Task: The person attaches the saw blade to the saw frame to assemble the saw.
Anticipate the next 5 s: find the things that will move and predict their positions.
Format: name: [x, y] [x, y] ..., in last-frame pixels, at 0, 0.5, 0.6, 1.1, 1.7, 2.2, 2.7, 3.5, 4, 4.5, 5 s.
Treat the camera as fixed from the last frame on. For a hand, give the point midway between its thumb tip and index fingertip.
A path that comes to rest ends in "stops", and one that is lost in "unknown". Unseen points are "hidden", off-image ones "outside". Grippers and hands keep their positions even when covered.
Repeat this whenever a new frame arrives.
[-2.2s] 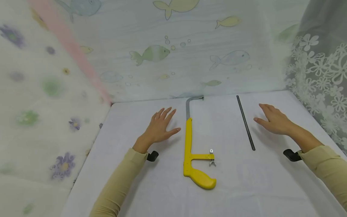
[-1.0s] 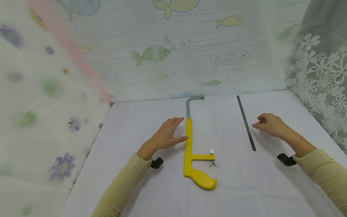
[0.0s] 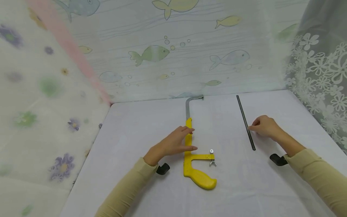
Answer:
dark metal saw blade: [246, 122] [246, 122] [246, 123] [246, 123] [242, 123] [242, 123] [242, 122] [238, 122] [235, 122] [231, 121] [226, 121]
left hand: [194, 139] [198, 147] [200, 150] [203, 156] [204, 159] [205, 161] [207, 161] [208, 162] [206, 160] stops
right hand: [249, 128] [247, 129] [248, 129] [248, 128] [248, 128] [247, 128] [244, 128] [240, 129] [237, 129] [234, 129] [228, 128]

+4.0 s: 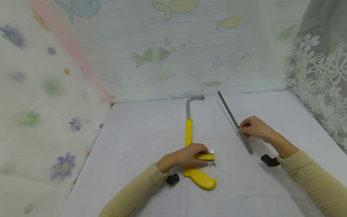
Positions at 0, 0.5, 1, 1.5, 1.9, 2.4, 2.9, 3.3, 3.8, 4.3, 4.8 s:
dark metal saw blade: [235, 122] [231, 122] [226, 121] [219, 120] [217, 120] [215, 121] [215, 122] [214, 123] [211, 123] [209, 124] [208, 124]
right hand: [238, 130] [234, 130] [228, 129] [221, 126] [218, 126] [216, 126] [216, 128] [215, 129] [212, 130] [209, 131] [208, 131]

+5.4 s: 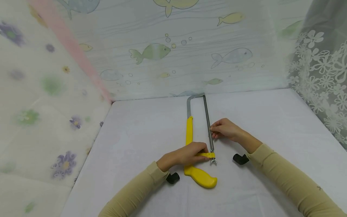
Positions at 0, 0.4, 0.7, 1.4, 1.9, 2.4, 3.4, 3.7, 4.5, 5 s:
right hand: [208, 130] [208, 130] [208, 130] [211, 133] [218, 154] [217, 164] [215, 168] stops

